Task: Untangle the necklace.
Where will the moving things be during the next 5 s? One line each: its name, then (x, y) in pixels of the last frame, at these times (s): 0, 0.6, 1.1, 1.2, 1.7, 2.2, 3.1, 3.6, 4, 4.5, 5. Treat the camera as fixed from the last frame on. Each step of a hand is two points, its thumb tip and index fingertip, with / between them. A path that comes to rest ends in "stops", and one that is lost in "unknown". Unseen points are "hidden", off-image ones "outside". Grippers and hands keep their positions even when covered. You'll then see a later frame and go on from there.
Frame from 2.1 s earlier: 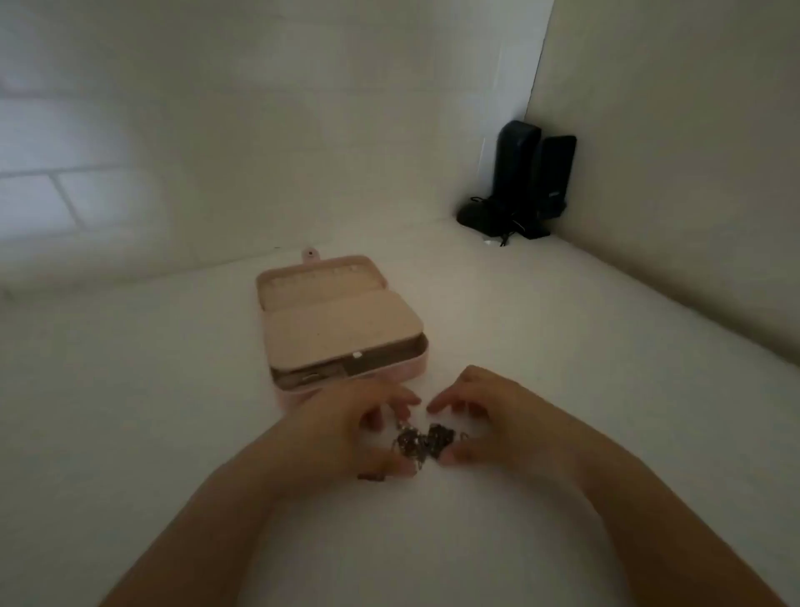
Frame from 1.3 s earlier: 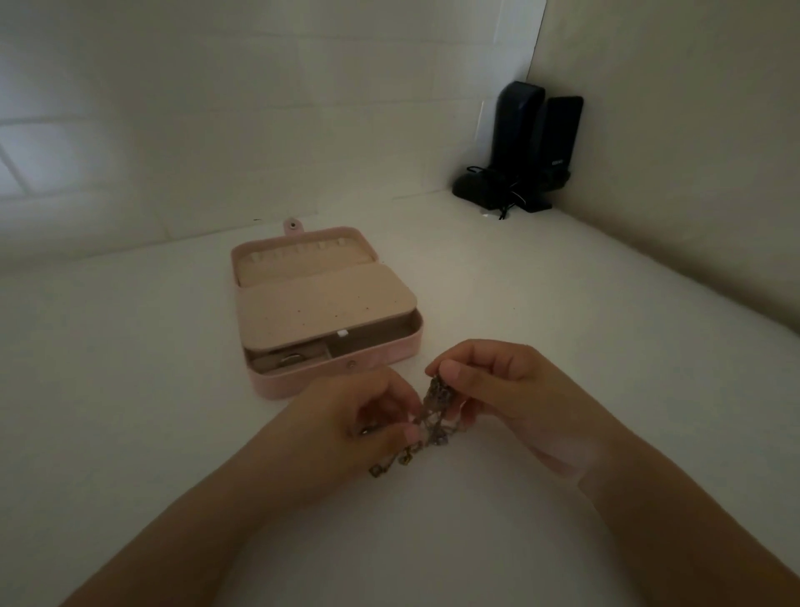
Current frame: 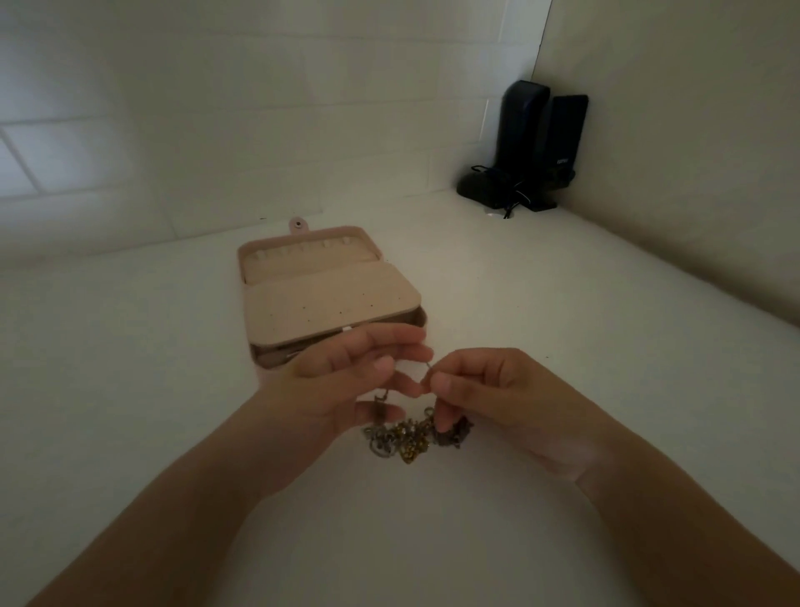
tangled bunch of necklaces: (412, 436) (409, 433) (406, 432) (408, 433) (383, 434) (391, 435) (382, 431) (395, 413) (412, 415) (398, 429) (392, 419)
left hand: (400, 371)/(428, 343) (406, 369)/(417, 376) (417, 397)/(427, 384) (414, 399)/(427, 400) (393, 376)/(408, 369) (403, 413)/(418, 386) (391, 385)/(408, 363) (381, 401)/(397, 395) (409, 440)/(416, 403) (400, 413)/(408, 417) (400, 387)/(404, 385)
right hand: (434, 381)/(419, 391) (456, 344)/(464, 359) (473, 336)/(458, 340) (511, 308)/(487, 311) (509, 302)/(509, 315) (465, 339)/(435, 359) (448, 355)/(426, 315) (430, 428)/(424, 321) (441, 450)/(431, 329) (451, 437)/(436, 386) (415, 407)/(412, 416)

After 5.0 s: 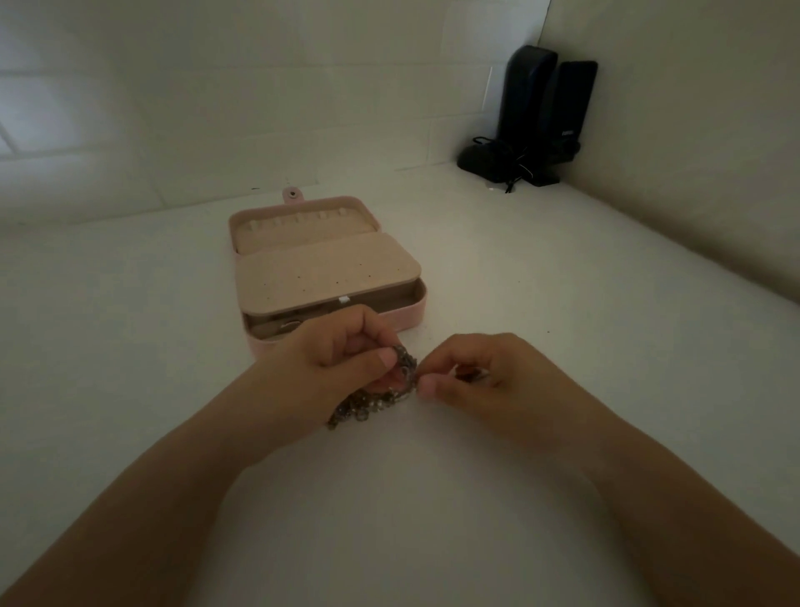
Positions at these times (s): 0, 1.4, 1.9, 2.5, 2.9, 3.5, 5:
tangled bunch of necklaces: (390, 390) (383, 385) (397, 377) (386, 405) (390, 402) (385, 405) (385, 406)
left hand: (399, 357)/(403, 356) (397, 339)/(404, 344) (410, 344)/(416, 353) (405, 343)/(418, 365) (408, 353)/(401, 357) (391, 328)/(396, 347) (404, 352)/(399, 369)
right hand: (414, 379)/(411, 388) (435, 338)/(456, 371) (428, 349)/(426, 359) (433, 339)/(429, 352) (442, 354)/(431, 348) (445, 344)/(442, 340) (425, 350)/(410, 349)

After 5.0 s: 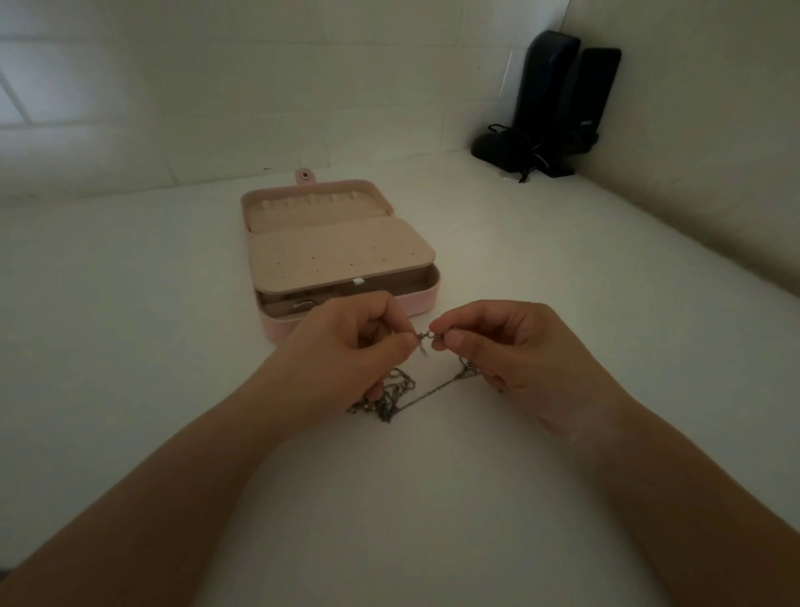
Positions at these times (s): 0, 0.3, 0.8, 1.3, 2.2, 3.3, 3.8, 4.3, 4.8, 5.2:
tangled bunch of necklaces: (398, 388) (396, 391) (396, 390) (404, 394) (399, 379) (398, 379) (419, 387) (433, 389) (433, 379) (428, 371)
left hand: (419, 335)/(413, 351) (424, 342)/(450, 340) (431, 335)/(436, 356) (454, 353)/(458, 338) (390, 319)/(416, 333) (368, 367)/(395, 357) (381, 371)/(408, 358) (399, 363)/(420, 358) (366, 374)/(407, 370) (376, 359)/(406, 364)
right hand: (439, 334)/(425, 332) (449, 330)/(433, 322) (447, 326)/(438, 319) (473, 308)/(455, 297) (504, 283)/(488, 273) (470, 408)/(450, 409) (471, 376)/(453, 376) (460, 374)/(457, 368) (496, 325)/(502, 331) (511, 311)/(506, 307)

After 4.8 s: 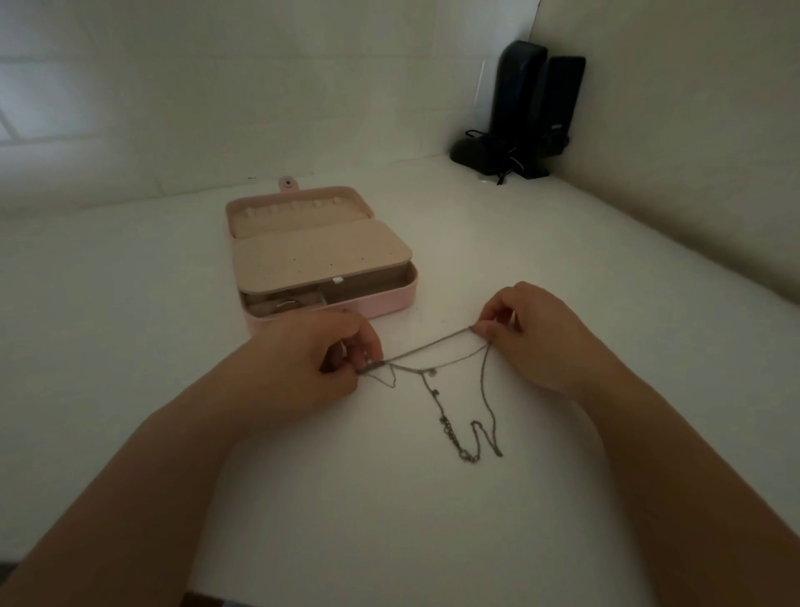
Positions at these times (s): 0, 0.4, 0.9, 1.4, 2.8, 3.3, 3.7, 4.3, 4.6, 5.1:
tangled bunch of necklaces: (412, 370) (408, 363) (432, 366) (433, 365) (388, 376) (385, 376) (398, 371) (375, 376) (394, 381) (382, 367)
left hand: (348, 368)/(385, 361) (357, 353)/(384, 355) (425, 427)/(426, 421) (438, 344)/(453, 302) (386, 313)/(394, 325) (411, 329)/(419, 330) (424, 342)/(414, 352) (381, 292)/(332, 348) (404, 355)/(386, 354) (382, 335)/(376, 346)
right hand: (472, 318)/(478, 323) (485, 304)/(480, 301) (506, 284)/(492, 265) (467, 299)/(450, 266) (437, 324)/(423, 295) (441, 316)/(430, 290) (459, 300)/(452, 273) (503, 287)/(490, 268) (519, 270)/(507, 255) (506, 296)/(482, 296)

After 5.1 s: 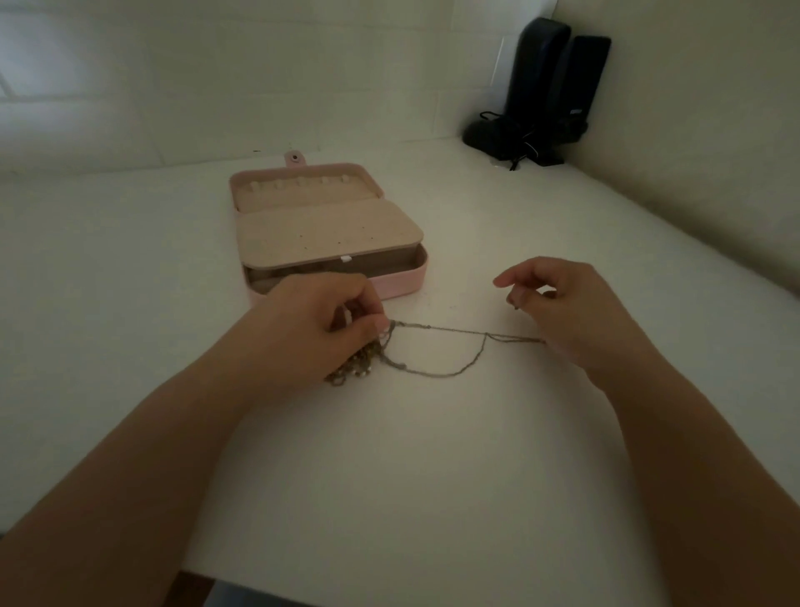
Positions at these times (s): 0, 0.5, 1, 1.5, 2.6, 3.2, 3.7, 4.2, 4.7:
tangled bunch of necklaces: (388, 350) (384, 351) (400, 364) (406, 356) (411, 352) (421, 361) (422, 369) (413, 358) (409, 362)
left hand: (389, 318)/(383, 328) (391, 280)/(391, 303) (406, 334)/(411, 317) (387, 356)/(384, 354) (398, 350)/(393, 355) (391, 402)/(375, 400) (430, 396)/(421, 370) (406, 355)/(418, 334) (404, 347)/(415, 337)
right hand: (518, 284)/(494, 282) (450, 328)/(450, 345) (512, 259)/(534, 291) (497, 274)/(494, 309) (462, 374)/(477, 377) (469, 315)/(472, 322) (423, 382)/(441, 367) (446, 375)/(457, 375) (435, 342)/(435, 336)

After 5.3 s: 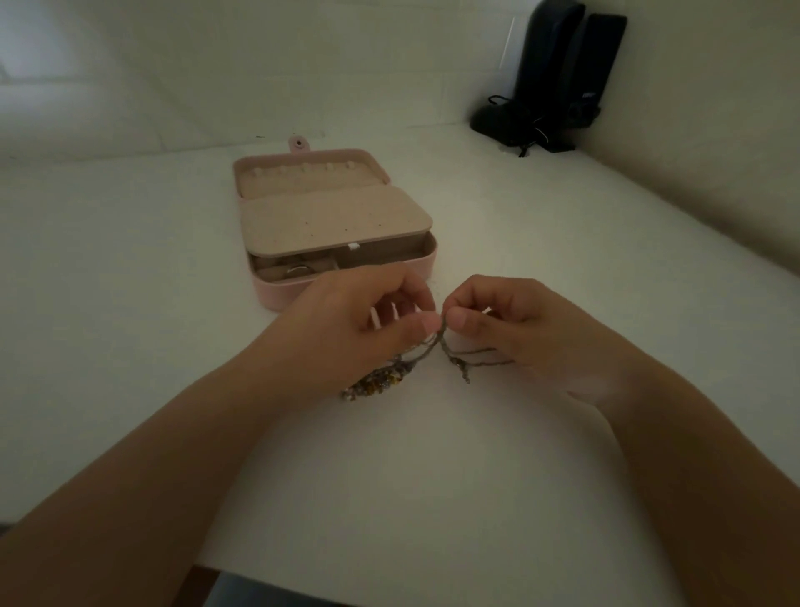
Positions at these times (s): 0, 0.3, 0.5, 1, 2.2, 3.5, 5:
tangled bunch of necklaces: (412, 360) (407, 362) (405, 361) (396, 356) (407, 357) (422, 334) (436, 317)
left hand: (440, 318)/(438, 320) (433, 323)/(439, 326) (430, 320)/(439, 325) (422, 302)/(418, 310) (427, 330)/(431, 331) (381, 279)/(403, 275) (389, 282)/(399, 290)
right hand: (436, 313)/(436, 327) (435, 308)/(441, 329) (444, 308)/(438, 323) (473, 280)/(461, 293) (444, 316)/(435, 322) (489, 290)/(492, 308) (476, 259)/(477, 277)

